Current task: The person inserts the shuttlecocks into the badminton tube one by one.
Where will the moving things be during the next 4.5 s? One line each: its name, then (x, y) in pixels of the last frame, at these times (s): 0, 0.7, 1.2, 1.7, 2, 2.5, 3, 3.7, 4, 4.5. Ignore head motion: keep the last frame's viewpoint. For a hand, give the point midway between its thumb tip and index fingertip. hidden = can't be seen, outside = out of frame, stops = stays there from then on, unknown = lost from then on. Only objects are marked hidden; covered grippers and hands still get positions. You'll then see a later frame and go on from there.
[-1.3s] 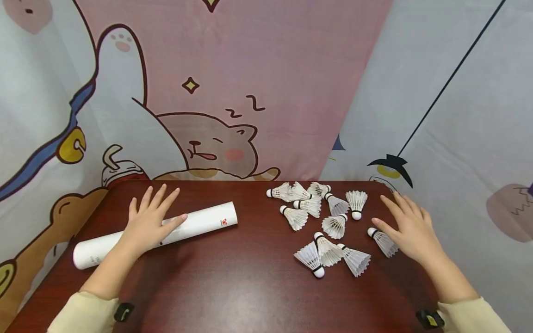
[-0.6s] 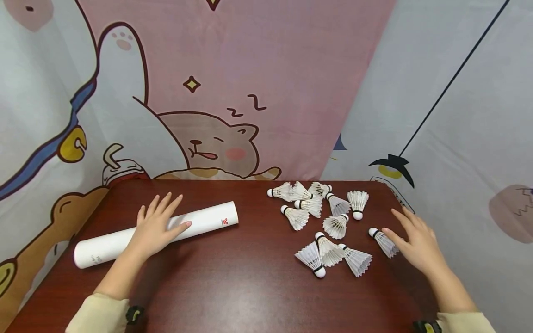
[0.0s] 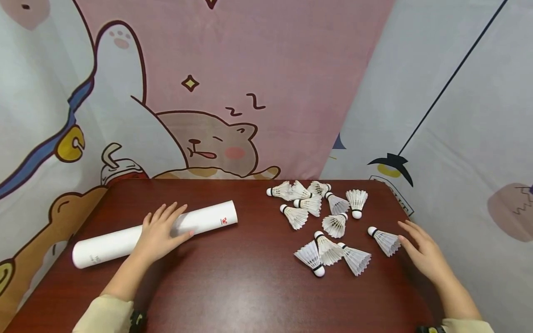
white shuttlecock tube: (162, 234) (161, 233) (160, 234) (162, 234) (164, 232) (170, 230) (174, 231) (181, 235) (186, 237) (189, 239)
white shuttlecock: (384, 240) (384, 240) (385, 240) (387, 241) (387, 238) (382, 234) (377, 230) (362, 225) (352, 224) (334, 224)
left hand: (195, 219) (196, 225) (195, 226) (195, 226) (196, 226) (199, 227) (201, 230) (205, 236) (208, 238) (211, 242)
right hand: (405, 229) (407, 239) (408, 239) (410, 237) (412, 235) (408, 231) (404, 226) (391, 219) (381, 217) (361, 214)

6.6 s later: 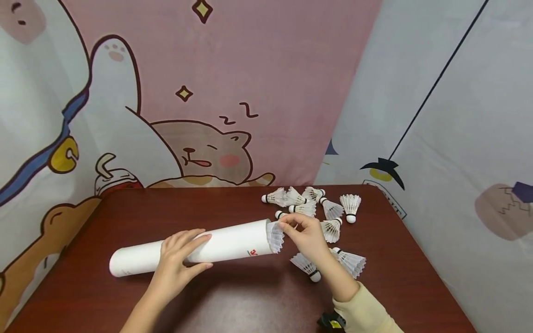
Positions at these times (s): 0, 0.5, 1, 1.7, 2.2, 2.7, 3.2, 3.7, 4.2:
right hand: (285, 225) (277, 228) (273, 233) (277, 231) (300, 233) (327, 237) (355, 245) (370, 255) (371, 258)

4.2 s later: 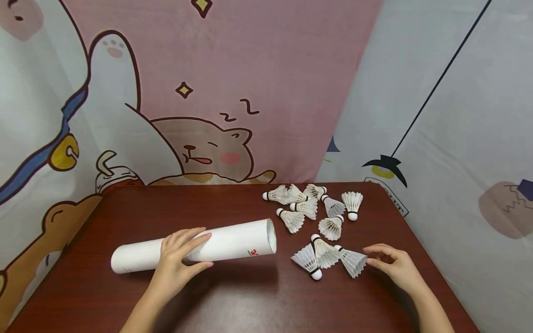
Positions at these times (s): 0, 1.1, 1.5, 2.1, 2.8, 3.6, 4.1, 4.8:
white shuttlecock: (351, 261) (363, 256) (359, 250) (345, 241) (321, 234) (293, 238) (283, 241) (280, 245)
right hand: (373, 256) (382, 249) (382, 244) (369, 232) (342, 222) (312, 224) (296, 228) (281, 234)

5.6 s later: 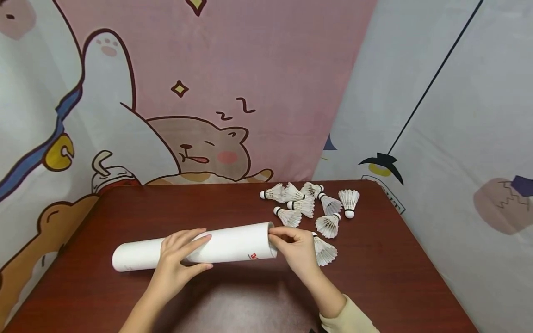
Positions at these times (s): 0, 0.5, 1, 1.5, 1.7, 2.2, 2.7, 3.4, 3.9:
cream white shuttlecock: (325, 251) (325, 251) (325, 251) (325, 251) (325, 251) (325, 251) (321, 249) (325, 247) (327, 238)
right hand: (275, 235) (293, 232) (318, 233) (336, 241) (341, 243) (343, 249) (340, 250) (345, 241) (352, 232)

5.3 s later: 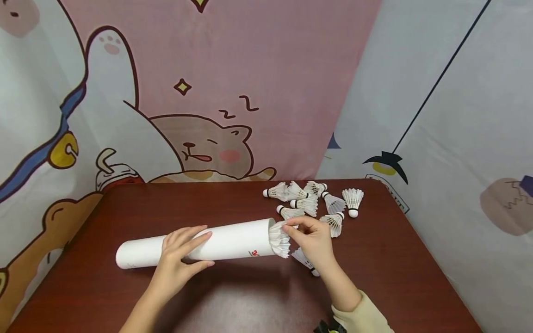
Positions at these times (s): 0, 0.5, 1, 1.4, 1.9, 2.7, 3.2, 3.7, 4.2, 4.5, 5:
white shuttlecock: (303, 261) (303, 261) (303, 261) (303, 261) (303, 261) (303, 261) (308, 261) (311, 260) (309, 242) (310, 235) (308, 225)
right hand: (290, 228) (279, 232) (274, 235) (278, 235) (306, 224) (315, 243) (319, 248) (326, 253) (328, 241) (332, 237) (332, 230)

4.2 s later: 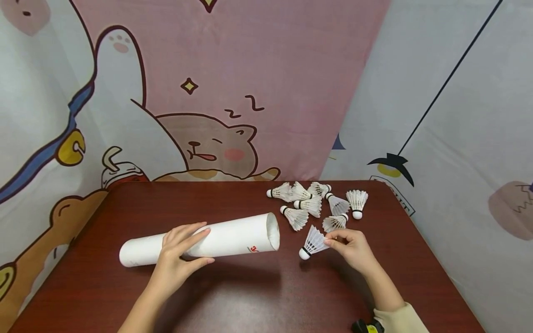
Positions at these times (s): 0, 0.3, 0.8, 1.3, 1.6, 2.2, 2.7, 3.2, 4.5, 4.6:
white shuttlecock: (313, 242) (315, 235) (313, 225) (301, 220) (290, 224) (278, 230) (274, 229) hidden hidden hidden
right hand: (332, 242) (336, 237) (337, 231) (324, 231) (312, 236) (287, 245) (278, 247) (278, 245) (321, 226) (326, 223)

